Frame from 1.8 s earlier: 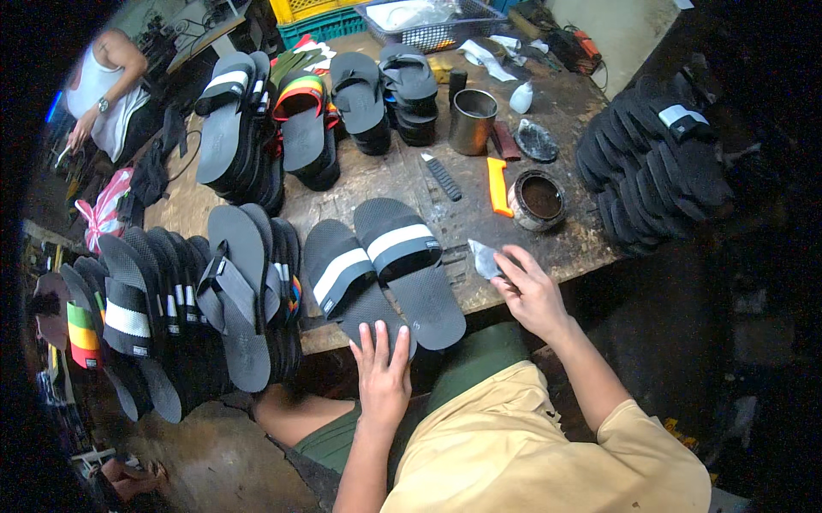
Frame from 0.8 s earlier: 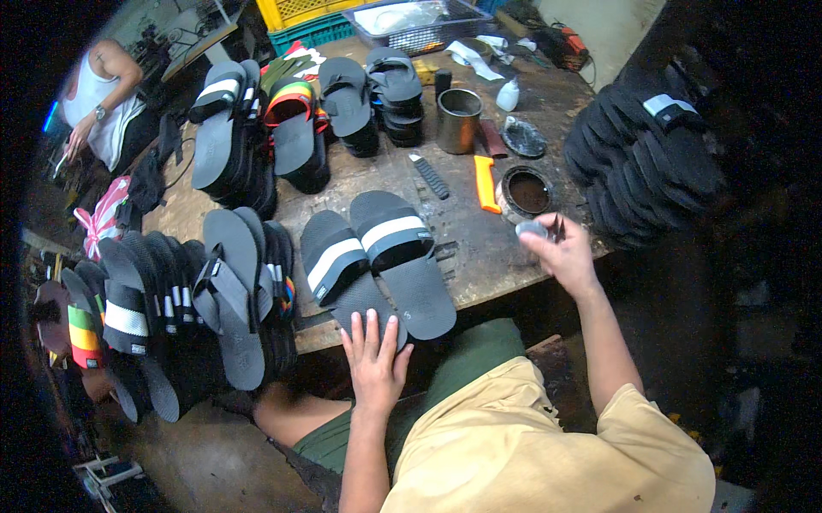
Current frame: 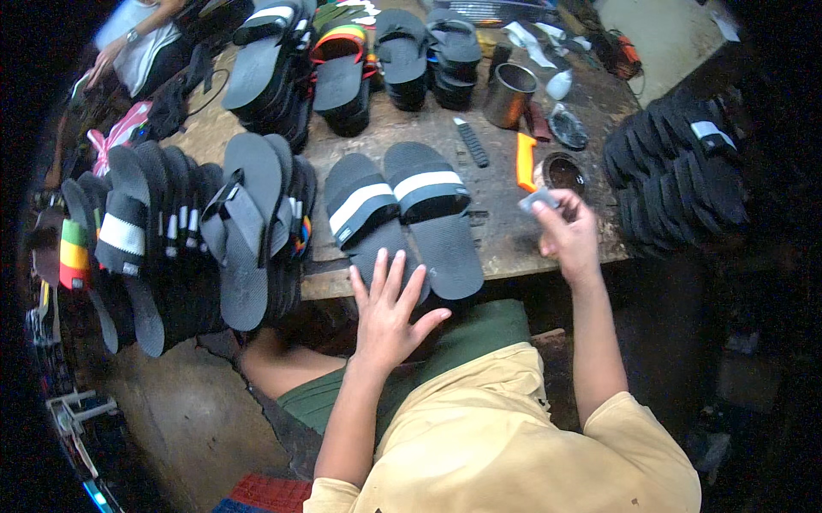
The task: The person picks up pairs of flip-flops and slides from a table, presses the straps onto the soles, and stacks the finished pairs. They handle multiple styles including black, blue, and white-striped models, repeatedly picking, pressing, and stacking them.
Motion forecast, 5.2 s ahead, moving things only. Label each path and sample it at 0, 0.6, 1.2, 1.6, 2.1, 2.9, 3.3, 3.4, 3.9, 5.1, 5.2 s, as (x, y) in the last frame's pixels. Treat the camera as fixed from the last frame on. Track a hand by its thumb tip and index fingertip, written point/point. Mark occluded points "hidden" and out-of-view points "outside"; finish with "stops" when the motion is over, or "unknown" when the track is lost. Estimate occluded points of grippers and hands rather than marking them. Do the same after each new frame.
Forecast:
black slide with white stripe, left foot: (370, 226) (374, 228) (375, 229) (372, 229) (377, 246) (377, 257) (378, 256) (378, 257) (374, 251) (420, 278) (421, 279)
black slide with white stripe, right foot: (433, 218) (433, 218) (433, 218) (433, 218) (433, 218) (433, 218) (433, 218) (433, 218) (440, 207) (434, 297) (433, 298)
small grey cloth: (537, 201) (429, 270) (444, 297) (486, 221) (499, 222) stops
small thread snips: hidden hidden hidden hidden hidden (432, 317) (431, 315) (436, 315) (470, 169) hidden hidden
left hand: (442, 316)/(418, 271) (442, 308)/(401, 246) (416, 305)/(383, 255) (405, 313)/(389, 259) (426, 330)/(384, 273) (424, 337)/(382, 270) (424, 338)/(382, 271) (424, 340)/(383, 272) (414, 337)/(410, 291) (387, 348)/(364, 319) (386, 351)/(367, 322)
right hand: (531, 210)/(531, 205) (449, 277)/(442, 272) (459, 288)/(449, 282) (495, 229)/(489, 214) (465, 333)/(451, 311) (422, 313)/(425, 302) (422, 308)/(425, 295) (426, 311)/(428, 298) (476, 183)/(470, 160) (494, 250)/(483, 193) (493, 253)/(476, 201)

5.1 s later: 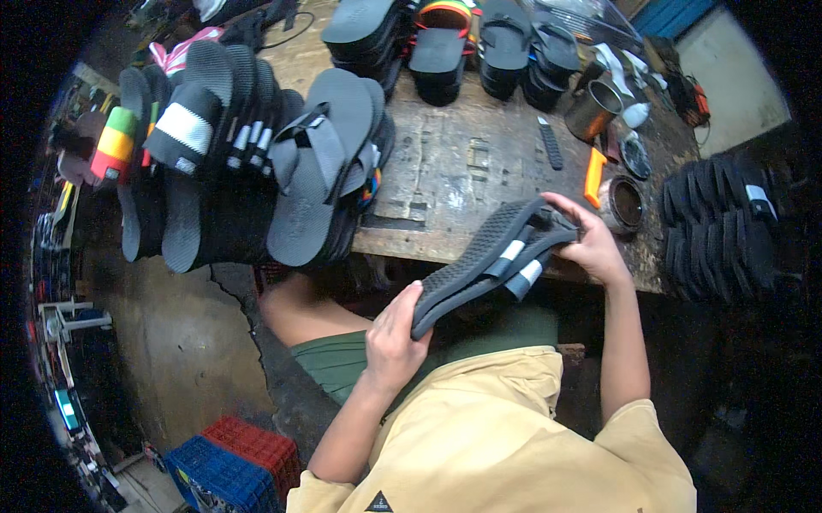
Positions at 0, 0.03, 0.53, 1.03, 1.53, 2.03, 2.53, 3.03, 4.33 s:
black slide with white stripe, left foot: (478, 256) (478, 257) (463, 312) (474, 314) (474, 322) (474, 255) (386, 211) (239, 149) hidden
black slide with white stripe, right foot: (498, 276) (497, 277) (471, 288) (473, 292) (478, 299) (496, 287) (415, 199) (160, 179) (174, 223)
small thread snips: hidden hidden hidden hidden hidden (572, 270) (624, 222) (374, 160) hidden
left hand: (424, 319)/(414, 283) (422, 322)/(416, 287) (398, 316)/(375, 288) (342, 319)/(361, 287) (364, 328)/(375, 289) (452, 329)/(378, 244) (332, 298)/(317, 252) (194, 309)/(192, 267) (192, 339)/(190, 281)
right hand: (551, 249)/(553, 193) (549, 252)/(545, 199) (522, 294)/(521, 230) (566, 231)/(531, 244) (565, 241)/(528, 255) (546, 284)/(560, 240) (653, 218)/(611, 159) (353, 171)/(373, 151) (335, 128)/(349, 117)

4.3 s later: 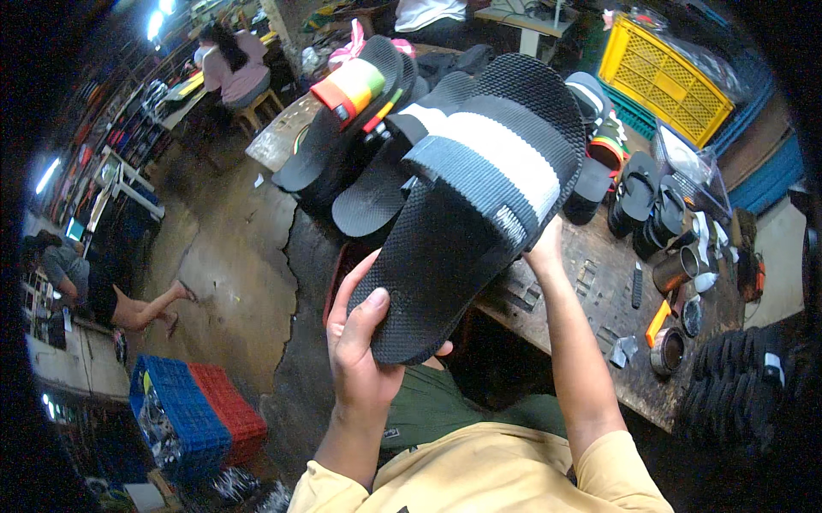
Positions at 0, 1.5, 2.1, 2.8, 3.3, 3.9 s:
black slide with white stripe, right foot: (469, 212) (495, 212) stops
black slide with white stripe, left foot: (772, 373) (772, 373) (772, 373) (760, 370) (777, 358) (531, 309)
black slide with white stripe, right foot: hidden hidden (783, 393) (775, 388) hidden (631, 313)
left hand: (376, 292)/(384, 248) (428, 236)/(428, 254) (410, 245)/(386, 224) (472, 341)/(462, 320) (501, 347)/(508, 332) (520, 356)/(495, 306)
right hand: (510, 204)/(518, 200) (514, 385)/(518, 372) (619, 386)/(623, 377) (771, 374)/(768, 393) unknown

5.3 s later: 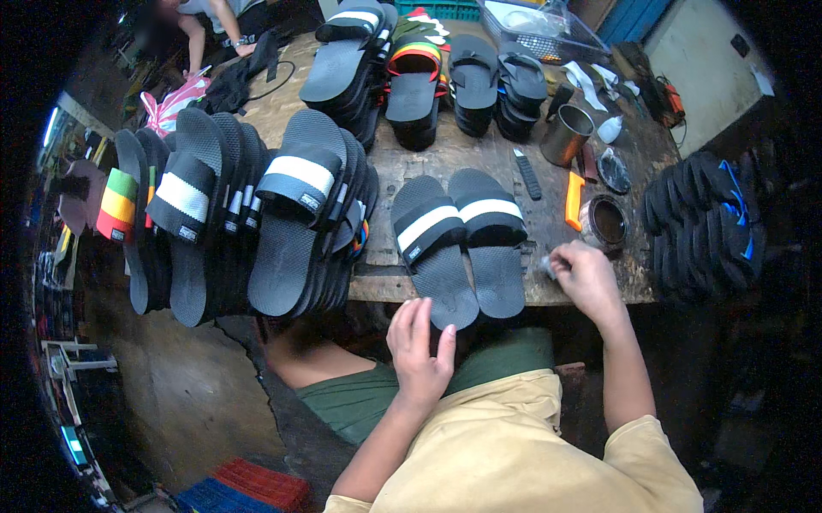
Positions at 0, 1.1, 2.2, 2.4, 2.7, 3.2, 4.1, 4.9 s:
black slide with white stripe, left foot: (434, 250) (428, 357) (433, 263) (430, 267) (429, 280) (430, 279) (434, 265) (478, 305)
black slide with white stripe, right foot: (491, 240) (491, 240) (491, 240) (491, 240) (491, 240) (491, 240) (495, 217) (485, 331)
small grey cloth: (550, 265) (567, 263) stops
small thread snips: hidden (485, 310) (546, 278) (525, 314) (486, 351) (479, 333) (551, 177) hidden
left hand: (450, 329)/(428, 301) (438, 394)/(432, 371) (445, 281)/(440, 265) (445, 285)/(438, 271) (442, 300)/(438, 291) (445, 300)/(441, 284) (408, 368)/(396, 353) (423, 357)/(412, 331)
right hand: (555, 265)/(556, 259) (480, 320)/(479, 308) (540, 294)/(546, 282) (519, 322)/(521, 310) (471, 340)/(474, 334) (467, 321)/(470, 315) (541, 193)/(526, 184) (532, 295)/(521, 254)

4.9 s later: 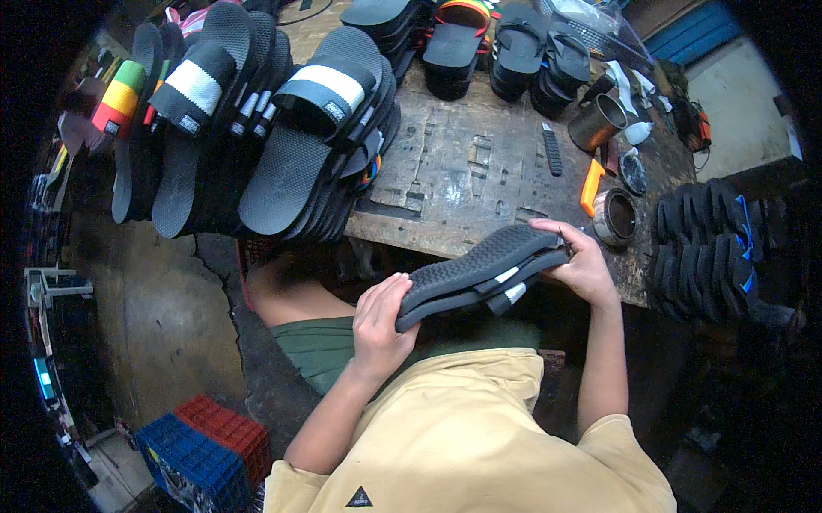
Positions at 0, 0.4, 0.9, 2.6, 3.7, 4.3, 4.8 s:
black slide with white stripe, left foot: (478, 267) (450, 324) (470, 301) outside outside outside outside
black slide with white stripe, right foot: (492, 289) (444, 303) (467, 277) outside outside outside outside
black flip-flop with blue straps, left foot: (737, 246) (737, 246) (737, 246) (737, 246) (737, 246) (737, 246) (731, 223)
black flip-flop with blue straps, right foot: hidden hidden hidden (760, 260) (760, 260) (760, 260) (733, 270)
left hand: (412, 311)/(407, 280) (381, 301)/(369, 277) (353, 298)/(370, 274) (338, 26)/(366, 21) (380, 24)/outside outside (477, 229)/(484, 205)
right hand: (535, 269)/(532, 225) (507, 347)/(514, 250) (570, 243)/(529, 242) (506, 220)/(511, 204) (502, 220)/(507, 210) (667, 250)/(672, 231) (745, 263)/(746, 248)

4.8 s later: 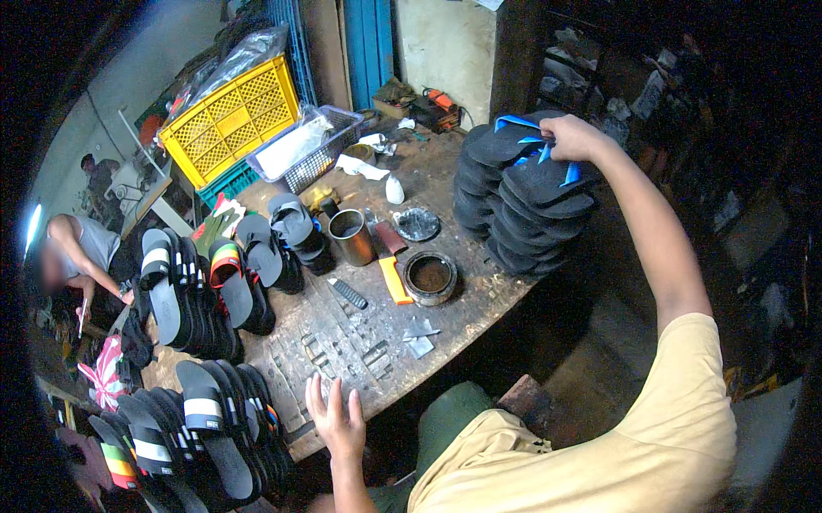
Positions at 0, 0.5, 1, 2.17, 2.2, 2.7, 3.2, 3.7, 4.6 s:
black flip-flop with blue straps, left foot: (516, 144) (381, 241) (326, 395) (323, 388) (321, 388) (325, 384) (332, 394) (335, 406) (360, 437)
black flip-flop with blue straps, right foot: (557, 167) (460, 267) (360, 363) (360, 363) (360, 363) (360, 363) (360, 363) (332, 368) (383, 438)
small grey cloth: (420, 336) (420, 336) hidden (379, 391) (378, 397) (353, 401) (383, 312) stops
left hand: (353, 394)/(339, 380) (374, 437)/(341, 424) (389, 442)/(374, 422) (405, 426)/(344, 403) (404, 429)/(338, 408) (388, 432)/(343, 405) (380, 453)/(346, 443) (353, 445)/(366, 432) (352, 483)/(331, 474)
right hand: (558, 149)/(547, 137) (425, 232)/(417, 230) (412, 351)/(394, 338) (388, 390)/(373, 388) (390, 390)/(373, 388) (362, 396)/(363, 394) (394, 346)/(386, 318) (361, 355)/(334, 340) (413, 410)/(390, 385)

